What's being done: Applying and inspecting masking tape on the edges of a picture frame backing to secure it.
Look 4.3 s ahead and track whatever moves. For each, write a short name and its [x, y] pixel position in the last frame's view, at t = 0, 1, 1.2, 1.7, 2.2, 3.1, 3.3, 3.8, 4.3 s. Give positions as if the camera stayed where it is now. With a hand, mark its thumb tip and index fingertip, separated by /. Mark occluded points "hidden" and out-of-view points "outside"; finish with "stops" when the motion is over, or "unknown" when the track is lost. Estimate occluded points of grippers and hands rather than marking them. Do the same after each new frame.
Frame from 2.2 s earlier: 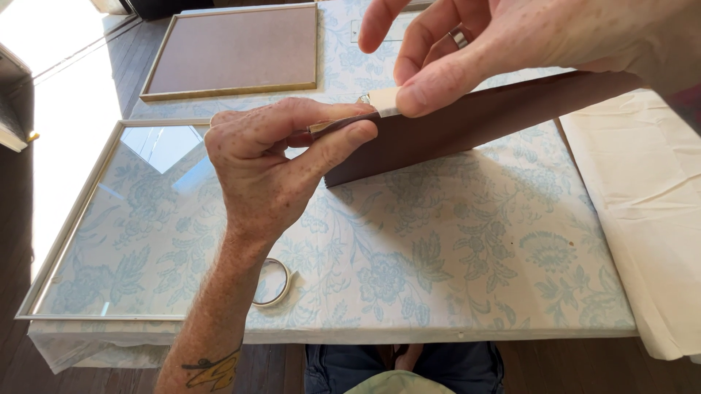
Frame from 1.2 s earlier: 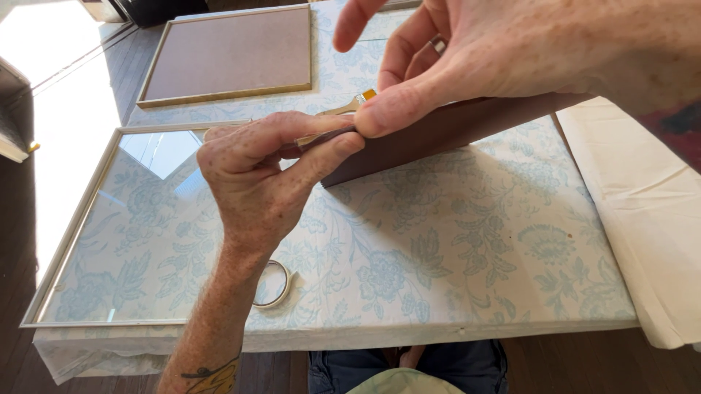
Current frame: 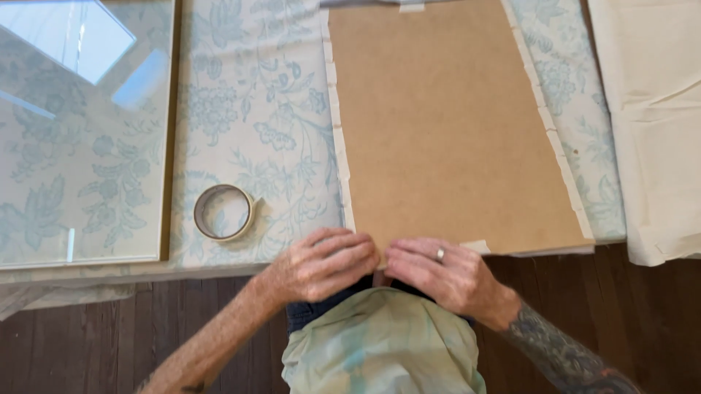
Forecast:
brown frame backing board: [451, 126] [429, 142] [426, 143] [429, 146] [429, 149] [441, 170] [447, 179] [467, 191] [464, 192]
left hand: [364, 269]/[376, 261] [358, 232]/[360, 231] [361, 237]/[359, 231] [371, 236]/[368, 225] [367, 230]/[367, 232] [376, 251]/[364, 223] [368, 233]/[364, 221] [369, 227]/[358, 220] [374, 230]/[366, 224]
right hand: [391, 273]/[390, 261] [372, 231]/[374, 229] [369, 231]/[372, 230] [371, 230]/[373, 232] [375, 228]/[375, 221] [373, 235]/[388, 227] [373, 237]/[391, 228] [370, 237]/[382, 228] [373, 236]/[391, 228]

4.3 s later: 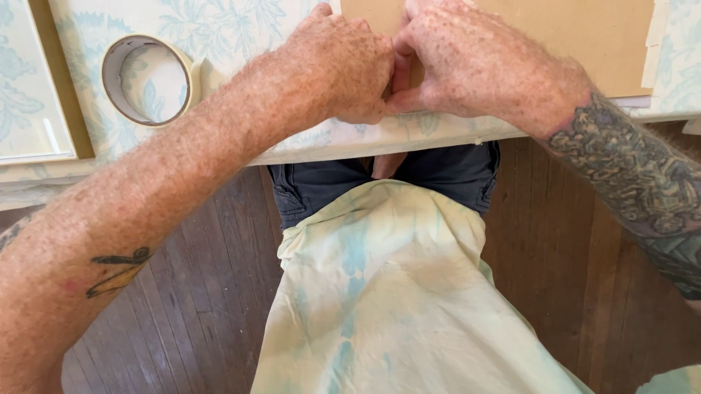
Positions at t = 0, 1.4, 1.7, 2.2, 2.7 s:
brown frame backing board: [537, 27] outside outside outside outside
short piece of masking tape: hidden [394, 102] [418, 97] [410, 101] [363, 81]
left hand: [383, 100]/[371, 92] [381, 108]/[353, 86] [381, 58]/[352, 45] [363, 75]/[331, 41] [255, 3]/outside
right hand: [384, 109]/[411, 95] [404, 110]/[425, 84] [578, 50]/outside outside outside

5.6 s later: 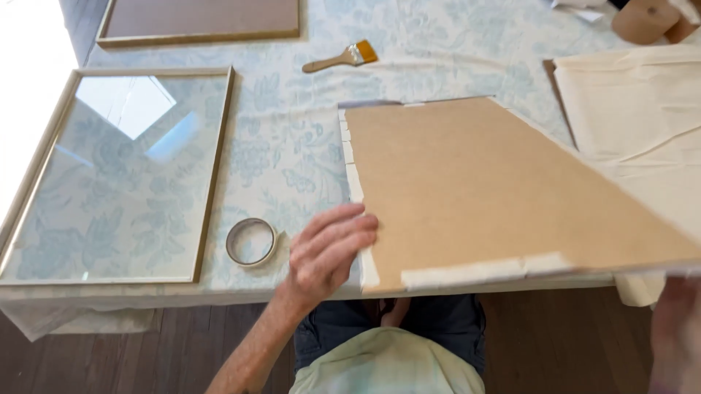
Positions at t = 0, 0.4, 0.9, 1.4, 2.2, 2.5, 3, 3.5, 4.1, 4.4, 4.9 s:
brown frame backing board: [482, 186] [420, 204] [372, 233] [372, 233] [372, 233] [372, 233] [372, 233] [372, 233] [372, 233] [372, 233] [419, 185]
roll of masking tape: [252, 242] [252, 242] [249, 238] [288, 306] [302, 324] [319, 328] [326, 329] [314, 345] [259, 240] stops
short piece of masking tape: [427, 278] [385, 307] [368, 294] stops
short piece of masking tape: hidden hidden hidden hidden [337, 320] [343, 315] [353, 321] [342, 332] [393, 348] [419, 329] [414, 278]
left hand: [358, 244]/[373, 233] [336, 269]/[349, 265] [263, 262]/[255, 234] [301, 328]/[304, 307] [323, 334]/[323, 311] [326, 324]/[328, 318] [335, 326]/[335, 324] [332, 338]/[329, 339] [287, 245]/[289, 245] [288, 245]/[284, 216] [344, 292]/[353, 286]
right hand: outside/[689, 221] [554, 317]/[572, 296] [502, 290]/[510, 276] [346, 311]/[337, 284] [351, 317]/[370, 319] [355, 313]/[367, 309] [347, 322]/[347, 310] [337, 334]/[336, 328] [384, 370]/[388, 349] [411, 358]/[417, 330] [417, 294]/[407, 282]

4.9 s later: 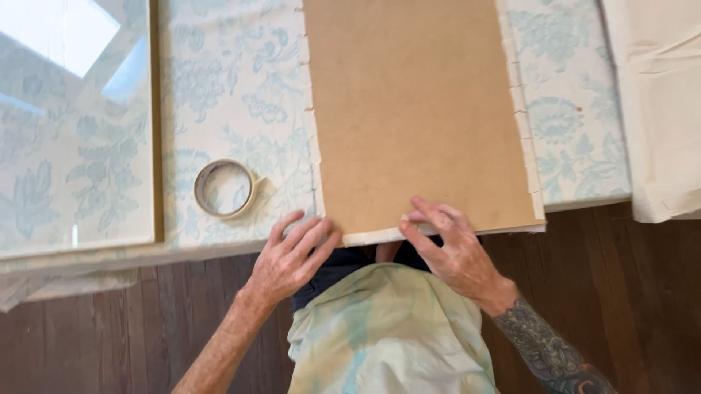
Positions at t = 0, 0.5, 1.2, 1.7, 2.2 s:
brown frame backing board: [416, 104] [489, 107] [510, 39] hidden hidden
short piece of masking tape: [359, 238] [363, 239] [419, 182] hidden hidden
short piece of masking tape: [410, 219] [422, 224] [638, 92] outside hidden
left hand: [330, 241]/[339, 234] [340, 241]/[343, 238] [345, 204]/[351, 183] outside outside
right hand: [413, 236]/[402, 225] [424, 235]/[408, 224] [537, 176]/outside outside unknown

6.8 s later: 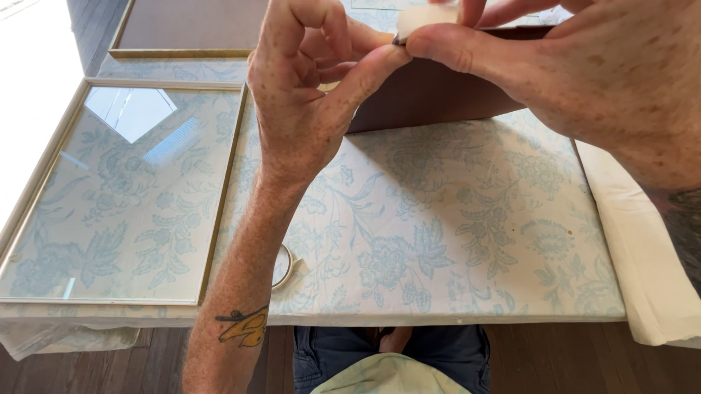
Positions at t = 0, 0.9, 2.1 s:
brown frame backing board: [438, 93] [440, 100] [464, 91]
left hand: [402, 47]/[339, 51] [397, 55]/[341, 71] [414, 58]/[401, 15]
right hand: [528, 64]/[585, 73] [393, 47]/[424, 1] [430, 38]/[439, 50]

